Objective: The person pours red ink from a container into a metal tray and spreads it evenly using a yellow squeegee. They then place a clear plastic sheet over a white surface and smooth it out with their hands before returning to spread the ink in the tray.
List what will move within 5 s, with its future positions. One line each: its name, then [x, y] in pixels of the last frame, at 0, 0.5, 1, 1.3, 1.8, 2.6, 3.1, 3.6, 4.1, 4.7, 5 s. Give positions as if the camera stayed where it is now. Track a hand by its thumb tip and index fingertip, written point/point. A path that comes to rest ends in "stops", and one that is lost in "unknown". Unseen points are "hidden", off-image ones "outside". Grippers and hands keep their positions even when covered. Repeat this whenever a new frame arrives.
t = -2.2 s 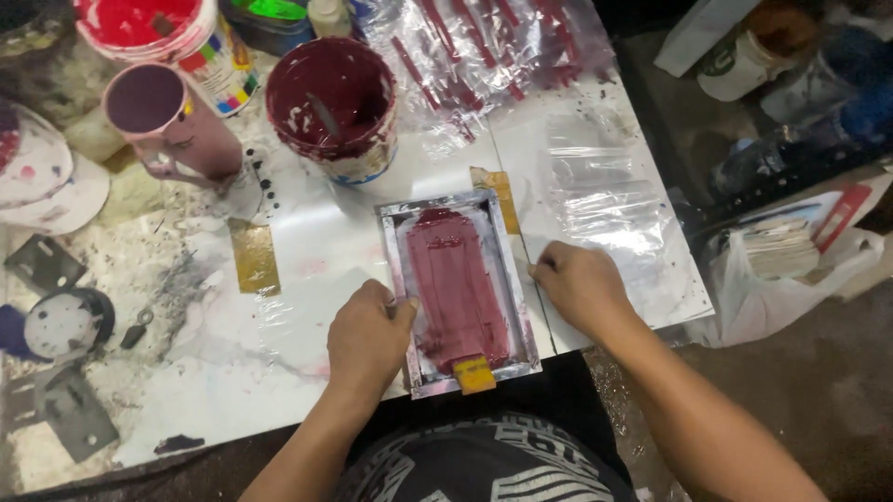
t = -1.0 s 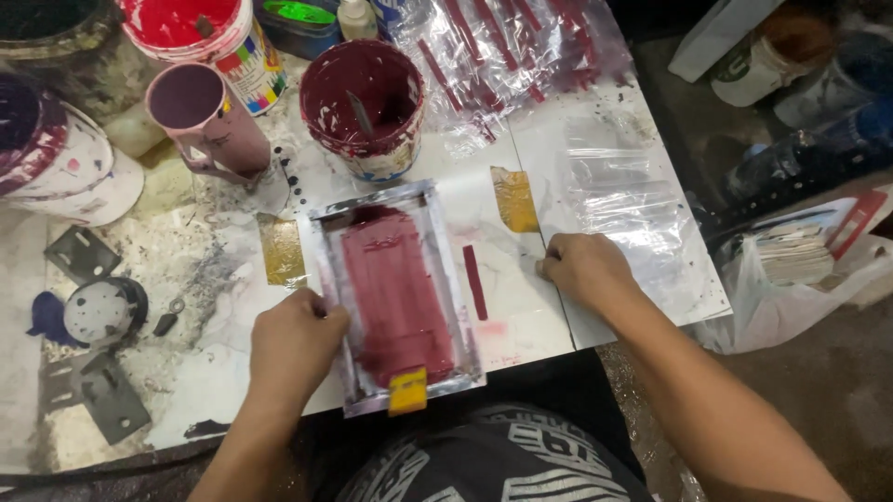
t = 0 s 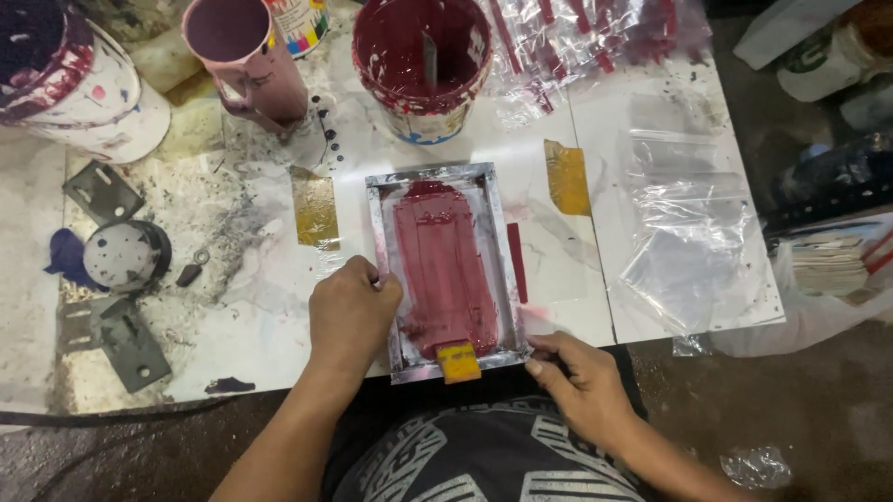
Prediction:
left hand: [384, 281]/[376, 287] [389, 281]/[382, 289] [390, 282]/[378, 288] [390, 283]/[379, 292] [390, 282]/[377, 290] [390, 281]/[379, 289] [389, 283]/[379, 291] [390, 281]/[381, 293] [394, 279]/[376, 280] [386, 275]/[354, 261] [514, 410]/[510, 419]
right hand: [533, 363]/[527, 341] [536, 359]/[530, 344] [531, 362]/[526, 345] [532, 362]/[525, 343] [532, 360]/[526, 344] [533, 360]/[525, 346] [532, 361]/[526, 345] [532, 360]/[526, 345] [527, 355]/[534, 330] [549, 344]/[554, 327] outside/[426, 494]

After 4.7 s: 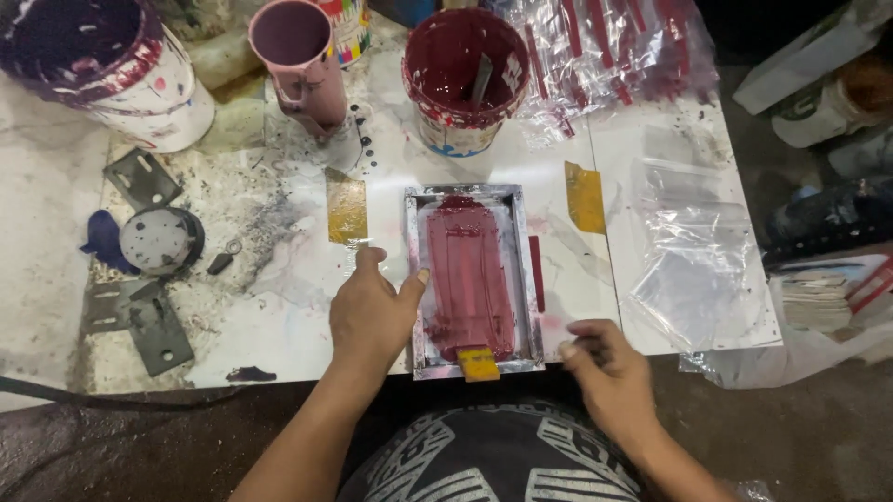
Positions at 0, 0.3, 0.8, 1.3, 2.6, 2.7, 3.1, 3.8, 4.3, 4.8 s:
yellow squeegee: [477, 364] [477, 364] [477, 364] [472, 362] [452, 201] [450, 205] [451, 255] [459, 215] [459, 229] [455, 241]
left hand: [420, 272]/[386, 258] [533, 408]/[529, 418] [528, 411]/[527, 419] [435, 345]/[417, 281] [449, 375]/[419, 289] [445, 376]/[418, 286] stops
right hand: [566, 349]/[569, 334] outside/[458, 477] [507, 491]/[514, 483] [480, 393]/[474, 355] [465, 202]/[473, 203] [459, 202]/[465, 208] [458, 255]/[458, 252] [471, 221]/[473, 218] [462, 229]/[465, 222] [465, 244]/[467, 240]

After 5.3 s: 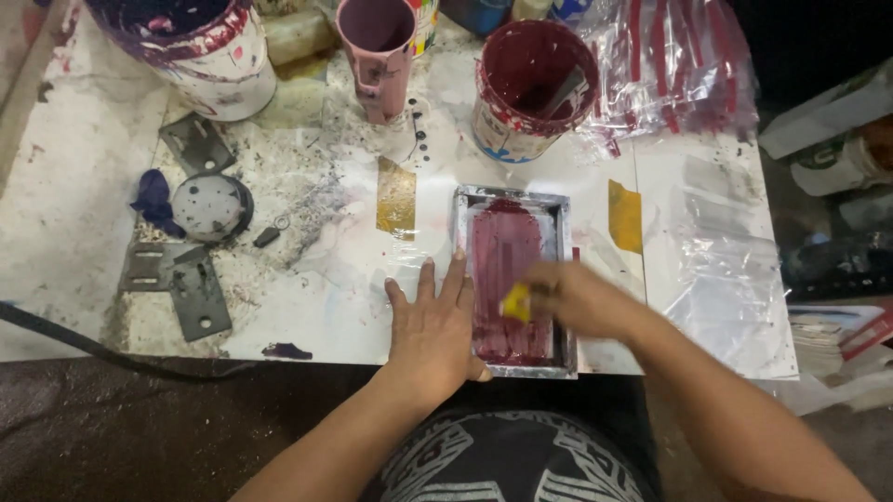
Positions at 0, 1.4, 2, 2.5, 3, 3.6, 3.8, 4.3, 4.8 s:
yellow squeegee: [518, 303] [488, 210] [523, 238] [510, 341] [526, 220] [506, 224] [503, 225] [502, 219] [513, 322]
right hand: [527, 307]/[516, 299] [492, 210]/[493, 212] [530, 240]/[528, 239] [527, 350]/[519, 342] [535, 227]/[533, 221] [516, 222]/[516, 219] [514, 223]/[513, 221] [513, 222]/[513, 220] [528, 329]/[520, 325]

